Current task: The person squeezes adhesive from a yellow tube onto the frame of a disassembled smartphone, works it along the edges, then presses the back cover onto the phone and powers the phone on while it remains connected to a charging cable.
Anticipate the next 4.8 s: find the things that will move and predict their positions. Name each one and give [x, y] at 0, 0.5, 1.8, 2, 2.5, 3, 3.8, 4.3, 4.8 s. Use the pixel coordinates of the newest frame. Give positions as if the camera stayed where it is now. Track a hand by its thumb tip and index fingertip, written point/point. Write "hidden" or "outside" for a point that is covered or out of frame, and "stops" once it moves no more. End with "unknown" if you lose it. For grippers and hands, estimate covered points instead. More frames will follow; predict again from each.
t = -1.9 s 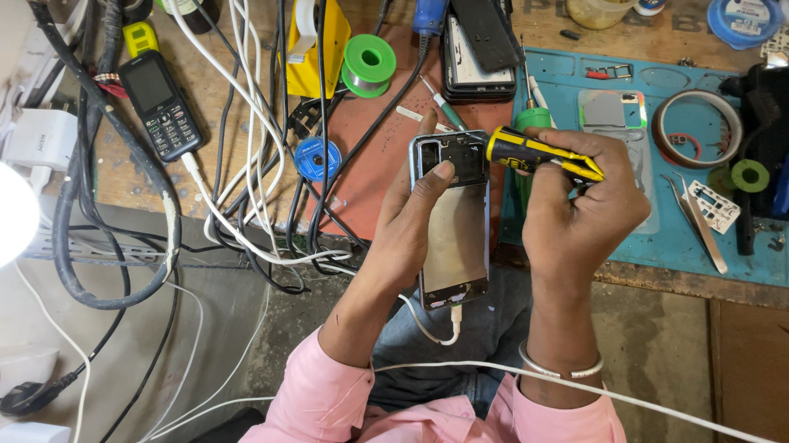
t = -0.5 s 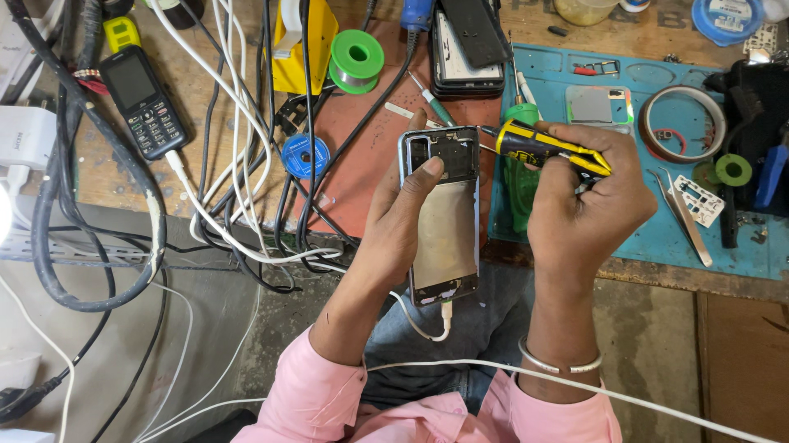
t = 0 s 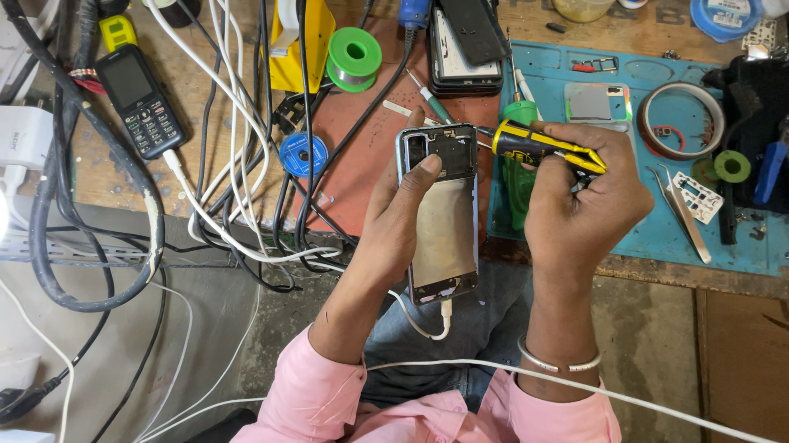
disassembled smartphone: [441, 214] [440, 213] [440, 215] [440, 216] [438, 216] [435, 216] [431, 222] stops
yellow and black adhesive tube: [545, 148] [543, 156] [541, 193] [540, 195] [536, 209] [534, 222] [530, 255] [532, 277] [533, 296]
left hand: [430, 162]/[421, 119] [427, 163]/[415, 117] [425, 164]/[413, 121] [428, 165]/[414, 119] [423, 165]/[412, 120] [419, 165]/[408, 118] [413, 168]/[432, 145] [412, 168]/[433, 142] [407, 172]/[428, 148]
right hand: [560, 151]/[555, 134] [560, 159]/[554, 144] [556, 198]/[551, 184] [556, 201]/[551, 186] [554, 210]/[548, 200] [550, 218]/[545, 211] [546, 257]/[542, 245] [547, 275]/[543, 264] [545, 294]/[544, 280]

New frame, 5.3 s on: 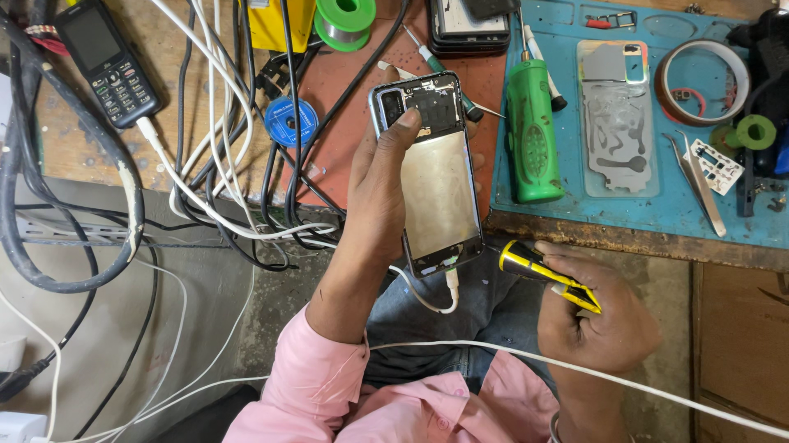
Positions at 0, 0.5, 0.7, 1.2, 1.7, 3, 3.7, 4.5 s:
disassembled smartphone: [430, 174] [428, 177] [427, 177] [424, 176] [422, 175] [421, 170] [399, 140] [392, 152]
yellow and black adhesive tube: [547, 274] [544, 288] [542, 291] [527, 298] [509, 305] [566, 297] [612, 300] [618, 310]
left hand: [407, 117]/[426, 89] [405, 120]/[422, 88] [400, 122]/[431, 112] [395, 122]/[436, 117] [392, 123]/[427, 113] [383, 110]/[437, 111] [384, 82]/[333, 31] [150, 79]/[44, 45]
right hand: [561, 273]/[557, 262] [559, 288]/[556, 279] [553, 288]/[552, 276] [538, 298]/[539, 283] [522, 301]/[519, 290] [576, 292]/[575, 287] [614, 320]/[627, 293] [619, 321]/[634, 303]

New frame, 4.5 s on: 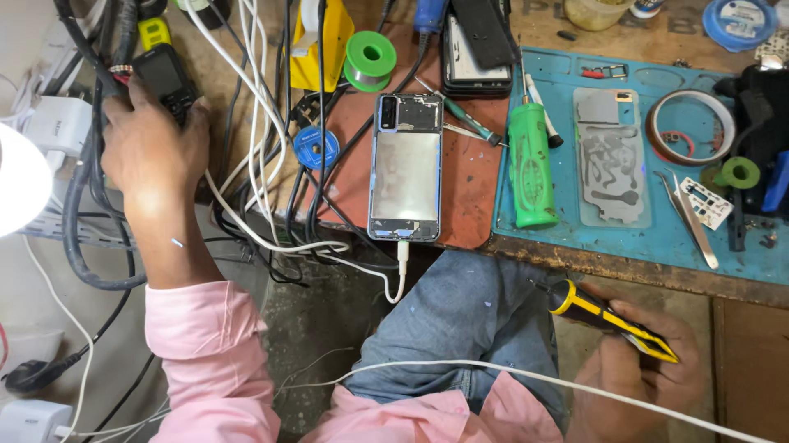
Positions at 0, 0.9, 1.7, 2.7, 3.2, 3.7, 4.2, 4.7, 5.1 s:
yellow and black adhesive tube: [610, 319] [625, 197] [611, 201] stops
black keypad phone: [166, 89] [89, 43] [88, 52] [81, 59] [75, 55] [72, 55] [75, 60] [89, 64] [167, 98]
left hand: [206, 103]/[127, 73] [167, 100]/[41, 40] [166, 113]/[27, 56] [164, 107]/[23, 51] [165, 100]/[30, 44] [169, 104]/[40, 50] [168, 106]/[45, 57] [161, 97]/[76, 61] [205, 107]/[147, 78]
right hand: [612, 330]/[625, 312] [631, 212]/[659, 188] [615, 211]/[635, 191] [617, 210]/[628, 195] [616, 214]/[633, 193] [617, 212]/[628, 197] [618, 214]/[633, 191] [615, 211]/[626, 196] [615, 215]/[633, 191]

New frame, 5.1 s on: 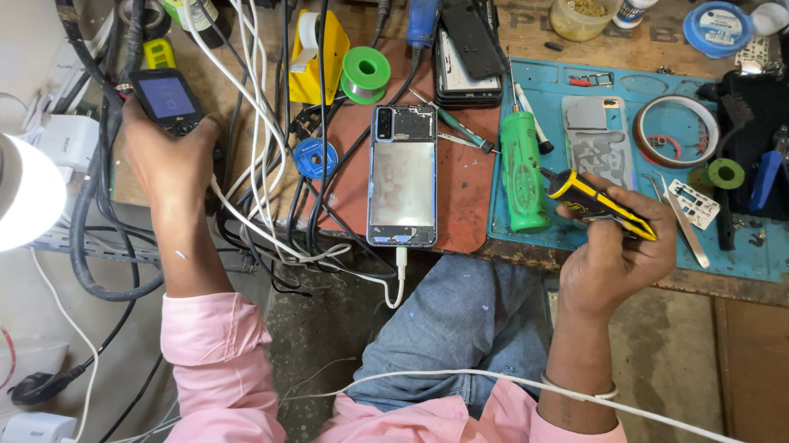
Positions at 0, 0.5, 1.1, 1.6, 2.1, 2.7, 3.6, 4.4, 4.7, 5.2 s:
disassembled smartphone: [403, 176] [403, 176] [404, 170] [405, 171] [405, 172] [427, 190] [429, 190] [429, 189] [429, 193] [428, 196]
yellow and black adhesive tube: [599, 203] [599, 202] [596, 203] [598, 204] [594, 205] [517, 154] [457, 124] [448, 153] [448, 171] [449, 188]
black keypad phone: [174, 113] [194, 114] [196, 122] stops
left hand: [210, 121]/[154, 95] [227, 117]/[176, 122] [416, 173]/[361, 131] [421, 177]/[347, 116] [414, 170]/[385, 134] [379, 145]/[449, 153] [384, 141]/[452, 149] [387, 147]/[432, 146] stops
right hand: [605, 215]/[621, 192] [604, 215]/[618, 192] [602, 213]/[618, 192] [603, 217]/[616, 193] [601, 216]/[610, 197] [517, 166]/[531, 141] [454, 123]/[465, 111] [446, 159]/[458, 143] [445, 174]/[456, 158] [442, 190]/[458, 171]

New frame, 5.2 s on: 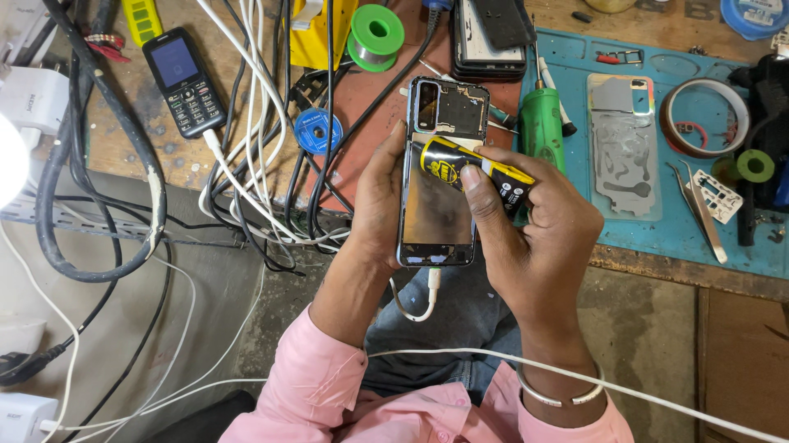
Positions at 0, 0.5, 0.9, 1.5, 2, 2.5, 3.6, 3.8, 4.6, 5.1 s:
yellow and black adhesive tube: [475, 171] [469, 186] [467, 201] [466, 222] [464, 235] [460, 251] [460, 300] [470, 303] [573, 250] [552, 163]
left hand: [399, 124]/[451, 124] [397, 123]/[451, 124] [395, 123]/[461, 128] [392, 125]/[458, 127] [391, 130]/[459, 132] [388, 127]/[459, 134] [385, 126]/[460, 135] [384, 126]/[458, 132] [386, 125]/[459, 131] [390, 135]/[460, 141]
right hand: [467, 173]/[485, 153] [466, 191]/[480, 173] [463, 206]/[477, 188] [457, 227]/[474, 206] [456, 240]/[474, 218] [454, 259]/[470, 235] [455, 308]/[468, 281] [463, 307]/[476, 282] [577, 254]/[584, 242] [553, 165]/[565, 148]

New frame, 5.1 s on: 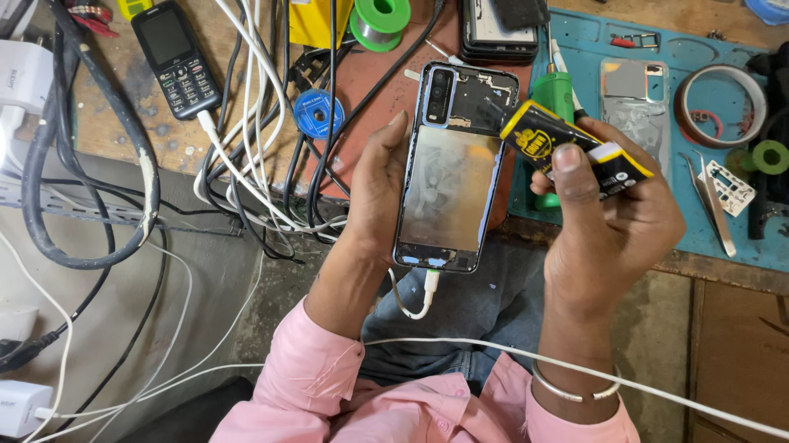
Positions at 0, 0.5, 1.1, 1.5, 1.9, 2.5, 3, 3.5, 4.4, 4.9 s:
disassembled smartphone: [455, 169] [464, 190] stops
yellow and black adhesive tube: [570, 148] [559, 139] [549, 144] [538, 157] [527, 191] [537, 173] [549, 132] [539, 125] [520, 130] [511, 153]
left hand: [398, 116]/[471, 124] [450, 131]/[476, 131] [451, 133]/[477, 130] [449, 132]/[475, 126] [445, 129]/[472, 124] [446, 130]/[470, 125] [449, 133]/[474, 127] [455, 135]/[479, 131] [423, 130]/[470, 127] [404, 121]/[472, 115]
right hand: [571, 149]/[583, 132] [555, 139]/[574, 121] [546, 149]/[560, 134] [534, 157]/[551, 146] [520, 187]/[536, 182] [532, 166]/[546, 164] [547, 131]/[556, 127] [532, 120]/[546, 111] [508, 126]/[530, 115] [501, 144]/[521, 134]

